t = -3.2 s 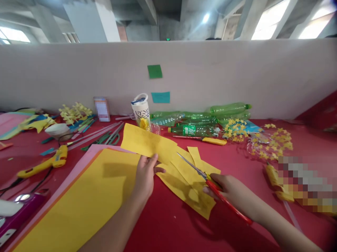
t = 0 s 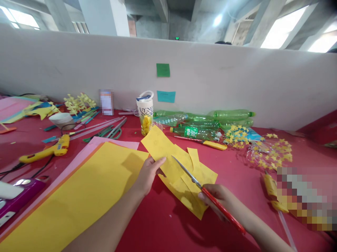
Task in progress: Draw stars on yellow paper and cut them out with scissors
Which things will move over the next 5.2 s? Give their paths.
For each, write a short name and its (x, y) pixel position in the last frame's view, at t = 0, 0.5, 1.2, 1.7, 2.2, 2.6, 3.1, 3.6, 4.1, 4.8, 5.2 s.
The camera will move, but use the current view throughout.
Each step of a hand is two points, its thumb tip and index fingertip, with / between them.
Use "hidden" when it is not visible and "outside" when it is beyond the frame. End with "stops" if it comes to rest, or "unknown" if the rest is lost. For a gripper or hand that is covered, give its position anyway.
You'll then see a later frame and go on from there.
long yellow paper piece: (165, 155) (168, 158) (169, 161) (171, 163) (171, 164) (173, 166) (175, 169) (177, 171) (178, 177) (180, 178) (181, 181)
left hand: (167, 158)/(169, 162) (171, 163)/(175, 165) (166, 158)/(168, 165) (170, 160)/(172, 168) (167, 158)/(172, 165) (171, 161)/(173, 172) (171, 162)/(174, 173) (173, 165)/(178, 176) (169, 159)/(172, 171) (170, 161)/(172, 172) (172, 163)/(177, 172)

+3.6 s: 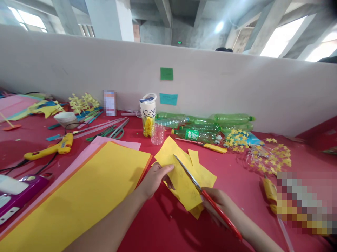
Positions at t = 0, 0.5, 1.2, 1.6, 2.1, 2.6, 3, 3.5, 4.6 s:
red-handled scissors: (205, 194) (204, 194) (204, 194) (204, 194) (203, 194) (203, 194) (202, 193) (214, 164) (217, 161)
long yellow paper piece: (178, 172) (179, 178) (180, 178) (182, 181) (182, 181) (184, 191) (182, 190) (167, 182) (181, 182)
left hand: (174, 166)/(179, 177) (171, 160)/(173, 172) (171, 162)/(173, 172) (174, 163)/(178, 173) (174, 163)/(176, 176) (177, 167)/(178, 179) (176, 166)/(176, 175) (166, 169)/(161, 171) (193, 196)/(197, 177)
right hand: (195, 195)/(207, 208) (195, 201)/(207, 209) (195, 197)/(209, 208) (196, 199)/(206, 208) (195, 195)/(205, 208) (195, 198)/(205, 207) (193, 195)/(206, 206) (216, 177)/(216, 174) (222, 174)/(221, 171)

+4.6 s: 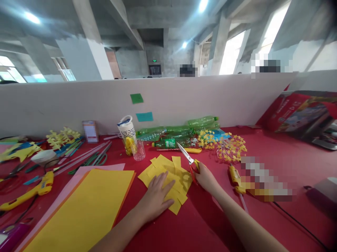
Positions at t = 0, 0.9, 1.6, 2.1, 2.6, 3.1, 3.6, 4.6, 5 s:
red-handled scissors: (191, 162) (202, 154) (209, 156) (204, 160) (202, 159) (192, 171) (189, 177) stops
long yellow paper piece: (167, 190) (166, 197) (162, 207) stops
yellow paper sheet with drawn stars: (182, 178) (178, 170) (168, 171) (167, 162) (170, 175) (144, 156) (137, 155) (142, 156) (142, 156)
left hand: (172, 200)/(175, 181) (174, 199)/(174, 191) (164, 189)/(172, 192) (160, 177)/(165, 182) (155, 180)/(159, 175) (135, 166)/(133, 160) (131, 165)/(128, 161) (135, 167)/(132, 161) (135, 166)/(131, 161)
right hand: (196, 173)/(196, 171) (203, 164)/(205, 160) (195, 162)/(202, 162) (191, 166)/(197, 166) (190, 169)/(197, 167) (185, 176)/(189, 177) (183, 183)/(193, 187) (181, 177)/(187, 189) (180, 180)/(188, 190)

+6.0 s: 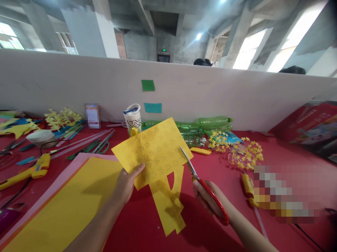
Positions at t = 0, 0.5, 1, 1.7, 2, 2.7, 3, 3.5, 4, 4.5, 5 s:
yellow paper sheet with drawn stars: (153, 153) (153, 152) (156, 155) (158, 157) (159, 157) (160, 161) (161, 161) (162, 164) (163, 164) (166, 169) (167, 169)
left hand: (144, 164)/(141, 155) (144, 164)/(141, 156) (145, 166)/(143, 156) (148, 168)/(146, 158) (148, 168)/(146, 158) (149, 170)/(149, 161) (149, 171)/(149, 163) (151, 173)/(152, 167) (152, 173)/(154, 167) (154, 175)/(155, 169) (155, 176)/(156, 170)

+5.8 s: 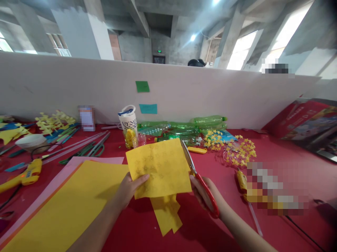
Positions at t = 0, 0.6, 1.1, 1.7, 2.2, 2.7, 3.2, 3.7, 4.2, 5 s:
red-handled scissors: (199, 177) (193, 185) stops
yellow paper sheet with drawn stars: (160, 169) (137, 151) (141, 154) (141, 153) (145, 155) (145, 157) (149, 160) (148, 160) (152, 162) (156, 165)
left hand: (149, 174)/(149, 168) (136, 164)/(130, 154) (139, 166)/(134, 156) (138, 166)/(134, 157) (141, 169)/(136, 156) (142, 168)/(139, 158) (144, 171)/(144, 163) (144, 170)/(142, 160) (146, 172)/(145, 162) (149, 174)/(149, 166)
right hand: (190, 175)/(195, 190) (184, 190)/(197, 195) (184, 188)/(193, 197) (183, 188)/(193, 198) (184, 187)/(192, 199) (184, 186)/(192, 198) (184, 185)/(191, 198) (184, 185)/(191, 198) (185, 182)/(191, 197) (186, 182)/(191, 196)

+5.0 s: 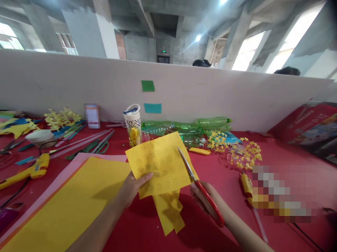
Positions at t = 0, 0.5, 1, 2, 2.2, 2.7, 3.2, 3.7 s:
red-handled scissors: (197, 183) (197, 183) (198, 183) (199, 183) (199, 183) (200, 181) (195, 187) (193, 190)
yellow paper sheet with drawn stars: (160, 165) (160, 165) (163, 168) (166, 173) (167, 174) (167, 176) (137, 152) (142, 154)
left hand: (152, 173)/(153, 165) (153, 174)/(154, 166) (155, 177)/(156, 170) (159, 180)/(160, 173) (160, 181)/(161, 176) (160, 181)/(161, 175) (141, 163)/(135, 154) (144, 165)/(140, 157)
right hand: (190, 183)/(195, 197) (188, 184)/(195, 198) (190, 182)/(194, 196) (191, 182)/(195, 198) (189, 181)/(195, 197) (190, 178)/(196, 193) (187, 192)/(198, 197) (185, 193)/(198, 200)

